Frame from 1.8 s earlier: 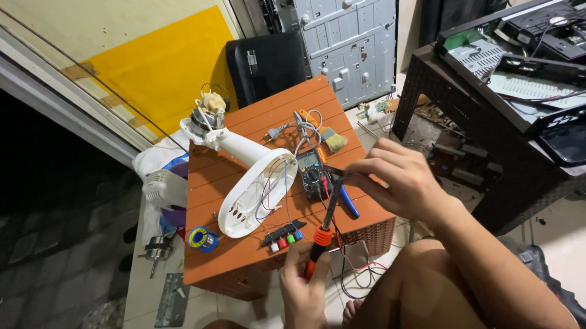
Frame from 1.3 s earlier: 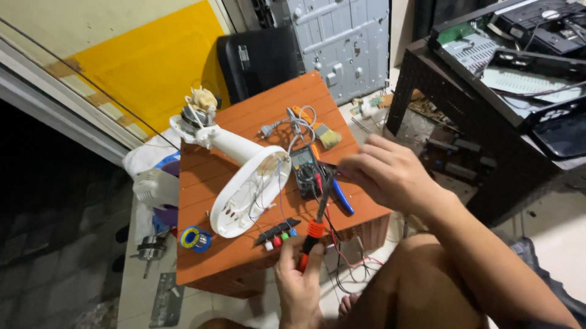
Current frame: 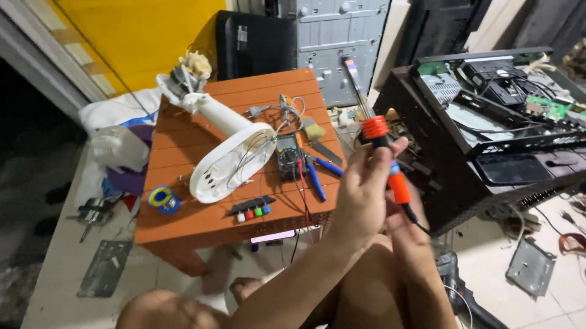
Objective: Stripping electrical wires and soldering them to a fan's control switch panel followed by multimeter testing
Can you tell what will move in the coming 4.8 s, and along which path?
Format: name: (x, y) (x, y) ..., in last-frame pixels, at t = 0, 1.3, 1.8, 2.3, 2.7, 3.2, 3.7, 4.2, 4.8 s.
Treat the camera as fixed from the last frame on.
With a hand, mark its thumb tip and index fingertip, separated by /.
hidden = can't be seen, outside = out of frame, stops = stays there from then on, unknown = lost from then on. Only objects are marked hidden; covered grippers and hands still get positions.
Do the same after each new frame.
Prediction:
orange and black soldering iron: (375, 128) (400, 137) (392, 95) (390, 82) (388, 65) (360, 89) (384, 96) (468, 103) (436, 131)
blue solder wire spool: (164, 200) (164, 200) (164, 200) (152, 195) (288, 132) (325, 156) (327, 166) (310, 128) (306, 124)
left hand: (385, 152)/(397, 149) (64, 287)/(66, 267) (175, 227)/(143, 198) (159, 201)/(145, 181) (282, 145)/(283, 118) (325, 123)/(324, 132) (346, 169)/(357, 155) (331, 111)/(327, 114) (327, 105)/(321, 110)
right hand: (392, 223)/(389, 181) (429, 174)/(445, 160) (427, 130)/(418, 113) unknown

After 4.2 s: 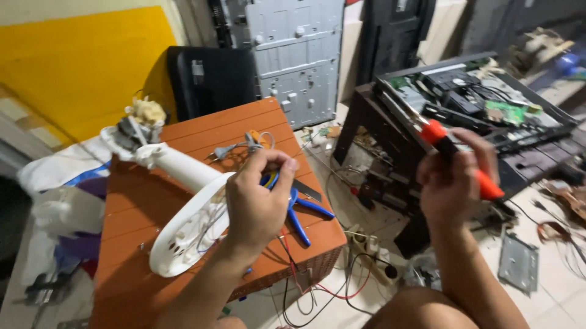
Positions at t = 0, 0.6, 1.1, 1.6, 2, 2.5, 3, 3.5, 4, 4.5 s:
orange and black soldering iron: (433, 133) (406, 162) (391, 164) (388, 165) (388, 165) (388, 166) (390, 166) (363, 149) (378, 182) (317, 231)
blue solder wire spool: (273, 183) (266, 182) (263, 181) (259, 183) (259, 184) (257, 183) (256, 183) (213, 210) outside (209, 314)
left hand: (292, 161)/(289, 165) (286, 159)/(281, 165) (281, 159)/(277, 165) (277, 161)/(274, 166) (276, 161)/(273, 167) (276, 161)/(273, 167) (275, 160)/(271, 164) (233, 184)/(229, 185) (195, 300)/(192, 303) (225, 289)/(223, 292)
right hand: (461, 155)/(445, 145) (431, 179)/(424, 163) (416, 177)/(413, 165) (413, 177)/(409, 165) (413, 177)/(410, 165) (413, 178)/(409, 166) (416, 176)/(411, 164) (377, 151)/(375, 148) (396, 178)/(387, 173) (329, 224)/(325, 219)

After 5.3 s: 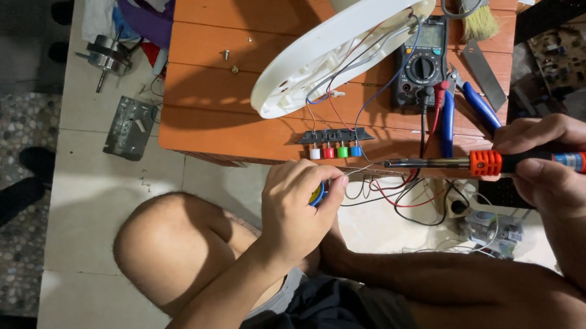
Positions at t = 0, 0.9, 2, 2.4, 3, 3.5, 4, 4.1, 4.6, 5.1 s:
orange and black soldering iron: (485, 163) (485, 162) (481, 164) (481, 166) (483, 167) (523, 147) (552, 142) (562, 145) (560, 140) (549, 128)
blue solder wire spool: (316, 193) (316, 192) (318, 192) (318, 192) (282, 197) (208, 107) (214, 122) stops
switch panel with colored buttons: (334, 142) (334, 142) (334, 142) (334, 142) (334, 142) (334, 142) (344, 132) (346, 131) (344, 132) (326, 131)
left hand: (342, 175)/(339, 178) (342, 174)/(338, 178) (344, 176)/(341, 180) (345, 176)/(341, 178) (301, 172)/(300, 170) (220, 94)/(210, 84) (355, 149)/(344, 155) (355, 139)/(349, 137) (343, 133)/(345, 124) (363, 158)/(351, 170)
right hand: (520, 164)/(509, 154) (521, 162)/(508, 153) (513, 163)/(503, 156) (514, 165)/(502, 158) (517, 168)/(505, 157) (555, 144)/(545, 138) outside/(576, 132) outside outside/(585, 133) outside/(566, 116)

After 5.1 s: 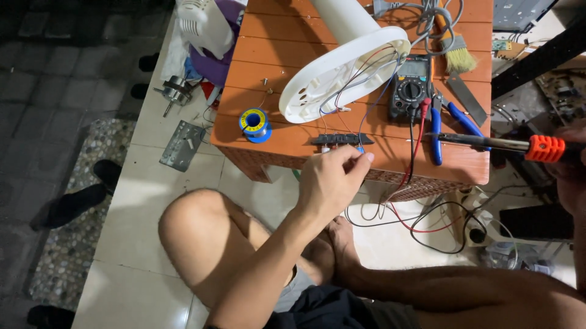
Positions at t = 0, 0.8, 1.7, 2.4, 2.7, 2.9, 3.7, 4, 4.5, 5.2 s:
orange and black soldering iron: (546, 148) (457, 145) (421, 142) (428, 140) (426, 141) (422, 140) (421, 136) stops
left hand: (366, 155)/(358, 166) (331, 152)/(319, 132) (331, 153)/(321, 135) (334, 153)/(322, 137) stops
right hand: (585, 152)/(561, 139) (483, 139)/(470, 140) (442, 140)/(440, 131) (447, 129)/(447, 130) (448, 128)/(445, 129) (443, 127)/(443, 129) (442, 122)/(441, 129) stops

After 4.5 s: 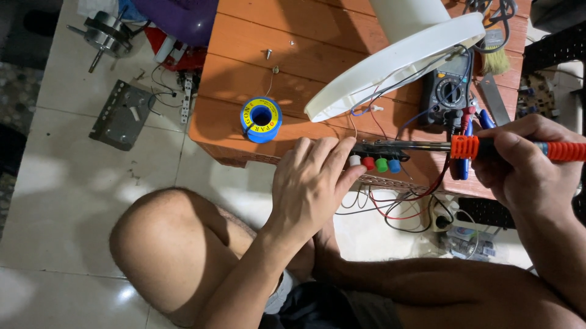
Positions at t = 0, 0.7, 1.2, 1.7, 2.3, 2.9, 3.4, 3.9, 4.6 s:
orange and black soldering iron: (464, 147) (463, 146) (469, 142) (492, 155) (531, 152) (528, 154) (471, 181) (517, 177) (465, 144)
blue solder wire spool: (261, 119) (261, 119) (261, 119) (261, 119) (266, 120) (270, 144) (426, 270) (353, 205) (332, 173)
left hand: (367, 165)/(351, 140) (367, 166)/(351, 140) (368, 166)/(351, 140) (360, 167)/(347, 140) (245, 135)/(270, 85) (286, 150)/(273, 119) (411, 272)/(440, 244) (374, 189)/(373, 178) (344, 149)/(345, 156)
right hand: (498, 135)/(487, 140) (496, 134)/(485, 139) (504, 133)/(496, 140) (538, 148)/(505, 150) (301, 220)/(313, 220) (517, 160)/(517, 162) (466, 234)/(477, 205) (532, 189)/(527, 199) (505, 131)/(485, 143)

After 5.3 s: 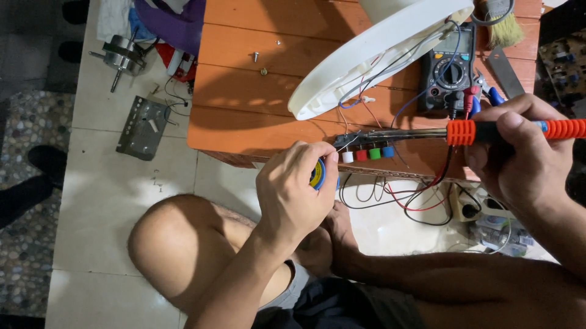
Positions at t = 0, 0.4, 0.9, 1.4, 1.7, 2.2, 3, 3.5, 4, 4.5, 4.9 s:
orange and black soldering iron: (461, 133) (460, 133) (460, 131) (458, 132) (458, 132) (457, 132) (457, 130) (456, 133) (457, 141) (457, 142) (456, 152)
blue solder wire spool: (317, 174) (318, 173) (317, 172) (318, 173) (318, 172) (294, 185) (240, 119) stops
left hand: (328, 149)/(329, 158) (325, 149)/(329, 157) (327, 149)/(328, 158) (327, 149)/(329, 158) (328, 148)/(330, 155) (305, 151)/(308, 153) (333, 156)/(326, 135) (327, 147)/(327, 146) (331, 147)/(326, 153) stops
right hand: (502, 116)/(483, 126) (503, 115)/(482, 128) (502, 116)/(484, 125) (501, 118)/(480, 125) (498, 117)/(482, 126) (499, 116)/(479, 125) (499, 115)/(478, 123) (497, 119)/(481, 125) (499, 132)/(486, 133) (498, 134)/(484, 135) (497, 151)/(479, 142)

